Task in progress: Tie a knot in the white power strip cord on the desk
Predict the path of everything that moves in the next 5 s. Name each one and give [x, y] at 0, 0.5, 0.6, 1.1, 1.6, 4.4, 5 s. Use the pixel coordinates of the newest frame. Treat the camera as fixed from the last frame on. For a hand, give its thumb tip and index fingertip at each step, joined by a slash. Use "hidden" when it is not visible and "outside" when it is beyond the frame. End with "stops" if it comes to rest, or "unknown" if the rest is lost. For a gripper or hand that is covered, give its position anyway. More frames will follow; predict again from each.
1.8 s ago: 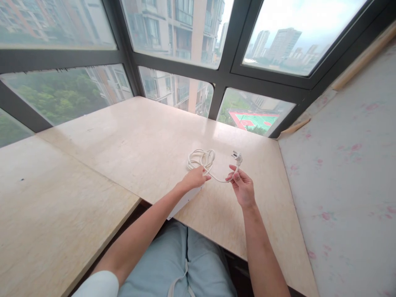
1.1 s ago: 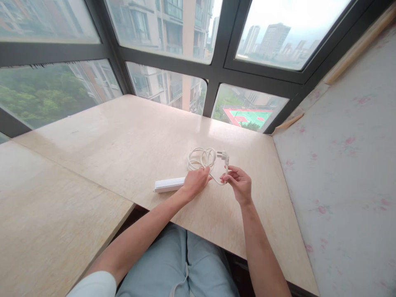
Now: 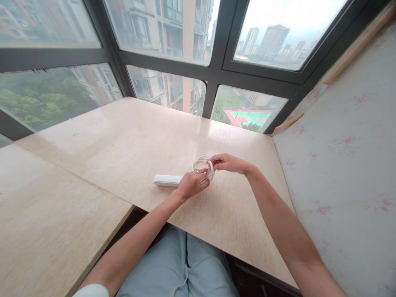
white power strip with cord: [171, 180] [168, 178] [168, 178] [167, 178] [166, 179] [144, 163] [144, 164]
left hand: [208, 181]/[209, 182] [206, 168]/[207, 171] [207, 169]/[209, 172] [205, 177]/[204, 176] [200, 173]/[198, 174] [152, 171]/[139, 165] [207, 195]/[211, 186]
right hand: [213, 169]/[209, 167] [209, 169]/[210, 167] [208, 168]/[209, 165] [211, 174]/[210, 173] [224, 177]/[226, 174] unknown

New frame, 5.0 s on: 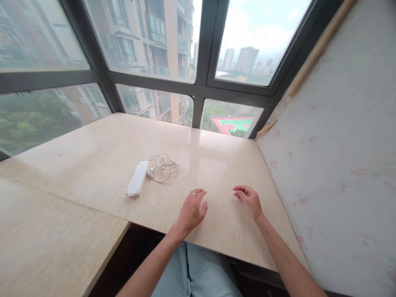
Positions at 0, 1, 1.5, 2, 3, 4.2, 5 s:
left hand: [203, 201]/[206, 192] [217, 198]/[221, 199] [217, 196]/[220, 197] [216, 195]/[219, 195] [215, 192]/[218, 193] [215, 200]/[219, 200] [157, 162]/[159, 161]
right hand: [235, 190]/[234, 189] [250, 193]/[247, 192] [252, 192]/[250, 191] [254, 191]/[252, 190] [255, 191]/[254, 191] [253, 193]/[251, 192] [249, 196]/[247, 195]

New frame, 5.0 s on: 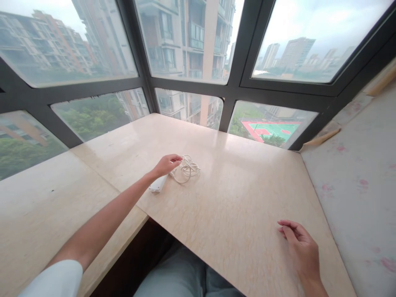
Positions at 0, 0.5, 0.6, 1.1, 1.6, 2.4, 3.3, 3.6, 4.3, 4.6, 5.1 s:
left hand: [181, 162]/[182, 161] [172, 164]/[173, 160] stops

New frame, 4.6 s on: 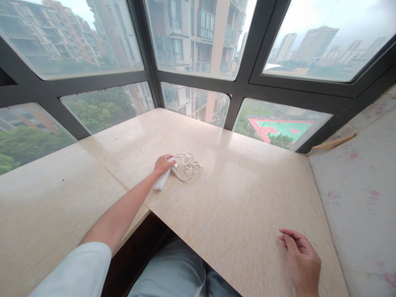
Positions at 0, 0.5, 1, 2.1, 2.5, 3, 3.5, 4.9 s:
white power strip with cord: [163, 177] [163, 178] [163, 178] [164, 181] [170, 196] [229, 235] [269, 257] [278, 245]
left hand: [174, 161]/[174, 158] [174, 161]/[174, 158] [174, 161]/[174, 158] [173, 163]/[170, 159] [176, 176]/[169, 169] [209, 200]/[204, 195] [233, 207]/[232, 210] [207, 181]/[207, 175]
right hand: [285, 233]/[283, 230] [285, 233]/[283, 231] [285, 234]/[283, 231] [287, 232]/[284, 229] [285, 232]/[282, 229] [284, 232]/[281, 230] [289, 238]/[283, 233] [271, 243]/[264, 228]

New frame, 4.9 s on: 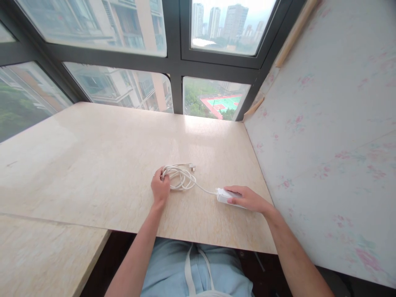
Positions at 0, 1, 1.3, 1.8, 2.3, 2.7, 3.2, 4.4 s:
white power strip with cord: [233, 198] [230, 191] [227, 188] [223, 190] [221, 190] [224, 187] [233, 188] [241, 189]
left hand: [167, 173]/[166, 168] [165, 171]/[161, 164] [162, 177]/[149, 164] [155, 188]/[151, 183] [156, 203]/[165, 191] [167, 214]/[175, 197] [163, 234]/[173, 222] [117, 205]/[105, 203]
right hand: [228, 199]/[223, 190] [224, 176]/[225, 182] [220, 172]/[224, 179] [215, 175]/[213, 177] [180, 188]/[177, 172] [190, 194]/[184, 187] [202, 185]/[200, 186] [214, 171]/[211, 172]

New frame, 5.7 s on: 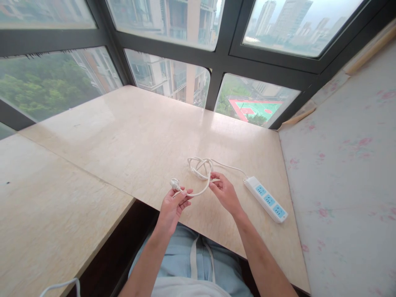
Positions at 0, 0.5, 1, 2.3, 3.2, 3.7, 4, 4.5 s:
white power strip with cord: [265, 199] [266, 199] [267, 197] [267, 198] [269, 200] [271, 200] [272, 200] [274, 198]
left hand: [187, 191]/[183, 189] [197, 190]/[193, 190] [199, 194]/[193, 205] [209, 180]/[217, 172] [194, 196]/[201, 196] [198, 179]/[198, 177] [208, 185]/[202, 188] [213, 174]/[209, 177]
right hand: [210, 183]/[209, 175] [217, 180]/[216, 177] [219, 175]/[219, 171] [216, 170]/[218, 176] [222, 166]/[224, 174] [220, 172]/[219, 174] [217, 175]/[215, 177] [211, 187]/[210, 184]

